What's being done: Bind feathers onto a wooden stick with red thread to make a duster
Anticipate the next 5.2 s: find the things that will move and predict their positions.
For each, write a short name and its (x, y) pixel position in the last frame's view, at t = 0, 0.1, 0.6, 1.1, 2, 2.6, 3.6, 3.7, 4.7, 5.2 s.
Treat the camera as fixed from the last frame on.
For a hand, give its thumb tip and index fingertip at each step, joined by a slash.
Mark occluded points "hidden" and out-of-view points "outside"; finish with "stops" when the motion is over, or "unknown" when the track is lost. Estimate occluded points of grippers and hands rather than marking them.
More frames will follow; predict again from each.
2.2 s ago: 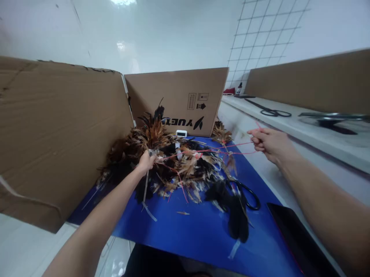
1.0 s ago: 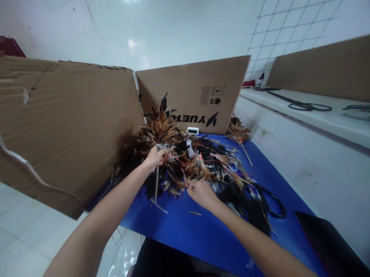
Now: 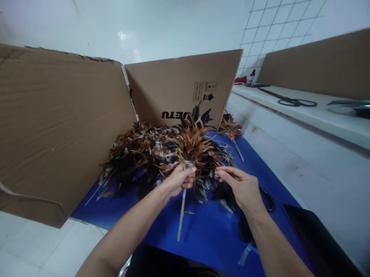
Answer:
brown and black feather duster on wooden stick: (191, 148) (195, 148) (199, 157) (205, 164) (203, 161) (201, 158) (223, 142) (225, 140) (217, 141) (229, 149)
red thread: (208, 168) (208, 170) (203, 177) (197, 182) (198, 179) (202, 178) (218, 171) stops
left hand: (199, 169)/(194, 170) (201, 171)/(197, 173) (202, 179)/(197, 182) (209, 187)/(204, 188) (202, 183)/(198, 188) (199, 178)/(193, 185) unknown
right hand: (218, 172)/(218, 169) (216, 174)/(215, 174) (208, 177)/(207, 180) (199, 181)/(202, 186) (200, 179)/(205, 185) (210, 181)/(204, 181) (224, 175)/(218, 174) (224, 175)/(218, 174) (225, 174)/(222, 170) (224, 175)/(222, 173)

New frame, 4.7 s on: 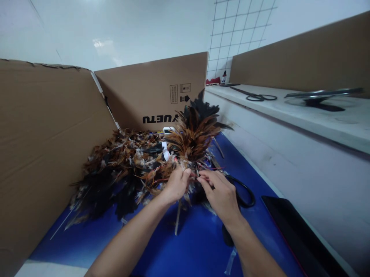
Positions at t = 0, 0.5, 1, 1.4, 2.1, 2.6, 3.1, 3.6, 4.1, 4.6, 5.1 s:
brown and black feather duster on wooden stick: (191, 143) (203, 150) (191, 152) (200, 151) (187, 154) (199, 154) (198, 157) (200, 157) (201, 158) (202, 162) (194, 166)
red thread: (195, 177) (196, 176) (193, 180) (195, 178) (191, 182) (196, 182) (192, 182) (193, 183) (194, 183) (193, 184) (188, 187)
left hand: (192, 169)/(192, 176) (197, 175)/(194, 183) (190, 171)/(190, 181) (199, 174)/(195, 183) (188, 175)/(187, 183) (196, 178)/(191, 186) (189, 182)/(186, 187) (189, 182)/(187, 187) (197, 180)/(190, 187) (199, 184)/(187, 189) (180, 187)/(177, 191)
right hand: (202, 178)/(199, 174) (200, 179)/(198, 177) (202, 178)/(198, 176) (198, 180)/(196, 178) (199, 181)/(195, 182) (197, 182)/(195, 182) (199, 182)/(195, 182) (198, 183)/(195, 184) (199, 182)/(196, 184) (198, 183)/(196, 185) (195, 187)/(192, 187)

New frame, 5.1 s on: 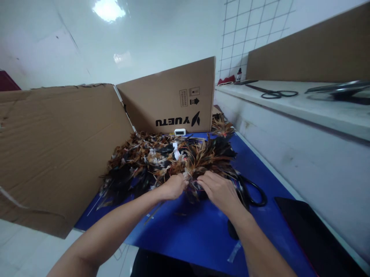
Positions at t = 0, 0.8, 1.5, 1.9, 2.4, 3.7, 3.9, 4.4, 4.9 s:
brown and black feather duster on wooden stick: (201, 163) (171, 164) (167, 210) (175, 207) (164, 148) (178, 195) (176, 199) (176, 204) (167, 206)
red thread: (194, 181) (168, 189) (148, 174) (157, 178) (158, 173) (148, 182) (150, 185) (156, 193) (145, 195)
left hand: (188, 182)/(185, 185) (148, 174)/(149, 174) (134, 200)/(137, 201) (137, 197)/(139, 197) (143, 176)/(142, 179) (149, 192)/(150, 194) (147, 194)/(146, 196) (148, 193)/(147, 191) (135, 195)/(133, 195)
right hand: (200, 181)/(198, 182) (189, 202)/(188, 206) (151, 152)/(154, 154) (160, 167)/(162, 170) (163, 181)/(162, 177) (144, 171)/(148, 173) (143, 170)/(147, 174) (150, 188)/(152, 192) (166, 189)/(166, 191)

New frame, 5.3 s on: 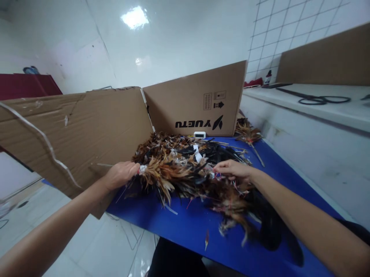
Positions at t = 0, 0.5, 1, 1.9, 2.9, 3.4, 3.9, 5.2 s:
brown and black feather duster on wooden stick: (164, 175) (163, 145) (184, 151) (196, 157) (209, 149) (216, 152) (223, 147) (196, 163)
red thread: (179, 175) (164, 172) (175, 179) (183, 178) (193, 173) (195, 172) (198, 172) (192, 182)
left hand: (135, 171)/(137, 172) (154, 170)/(150, 176) (175, 176)/(172, 182) (187, 184)/(188, 182) (193, 178)/(194, 170) (194, 177)/(196, 170) unknown
right hand: (215, 170)/(214, 174) (212, 169)/(205, 163) (179, 180)/(179, 184) (186, 181)/(187, 188) (196, 175)/(192, 176) (198, 174)/(195, 177) (204, 172)/(205, 180) (192, 182)/(197, 191)

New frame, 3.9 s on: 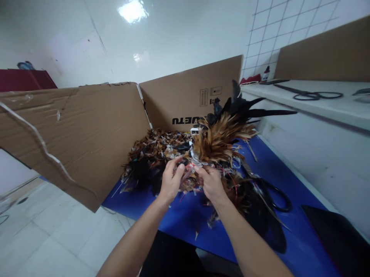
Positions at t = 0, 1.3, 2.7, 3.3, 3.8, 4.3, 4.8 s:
brown and black feather duster on wooden stick: (214, 142) (189, 158) (184, 167) (184, 166) stops
red thread: (190, 166) (185, 177) (188, 185) (186, 184) (187, 185) (186, 184) (187, 180)
right hand: (195, 166)/(196, 174) (185, 176)/(190, 185) (192, 184)/(191, 188) (191, 182)/(186, 178) (191, 184)/(189, 187) (189, 181)/(186, 184) (190, 182)/(186, 182)

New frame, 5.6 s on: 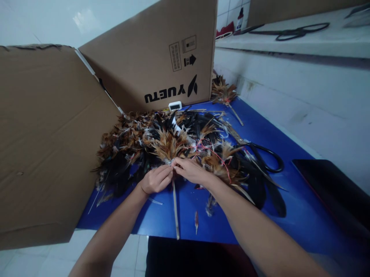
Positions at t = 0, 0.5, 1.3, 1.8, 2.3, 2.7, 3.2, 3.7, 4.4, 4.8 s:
brown and black feather duster on wooden stick: (168, 148) (168, 148) (169, 147) (170, 147) (169, 148) (169, 149) (171, 149) (171, 148) (146, 131) (144, 120)
red thread: (173, 167) (172, 166) (173, 164) (174, 165) (173, 166) (173, 168) (172, 168) (176, 168) (156, 169) (159, 169)
left hand: (169, 177)/(173, 176) (170, 175)/(172, 174) (171, 176)/(172, 175) (170, 177)/(173, 175) (168, 178)/(172, 176) (168, 177)/(171, 176) (160, 170)/(165, 166) (177, 168)/(170, 173) (153, 161)/(153, 161) (160, 157)/(155, 158)
right hand: (176, 167)/(172, 169) (176, 166)/(173, 167) (175, 168)/(172, 168) (177, 167)/(175, 169) (180, 165)/(179, 166) (181, 164)/(179, 166) (182, 161)/(178, 165) (181, 162)/(178, 167) (173, 173)/(172, 174) (220, 177)/(211, 173)

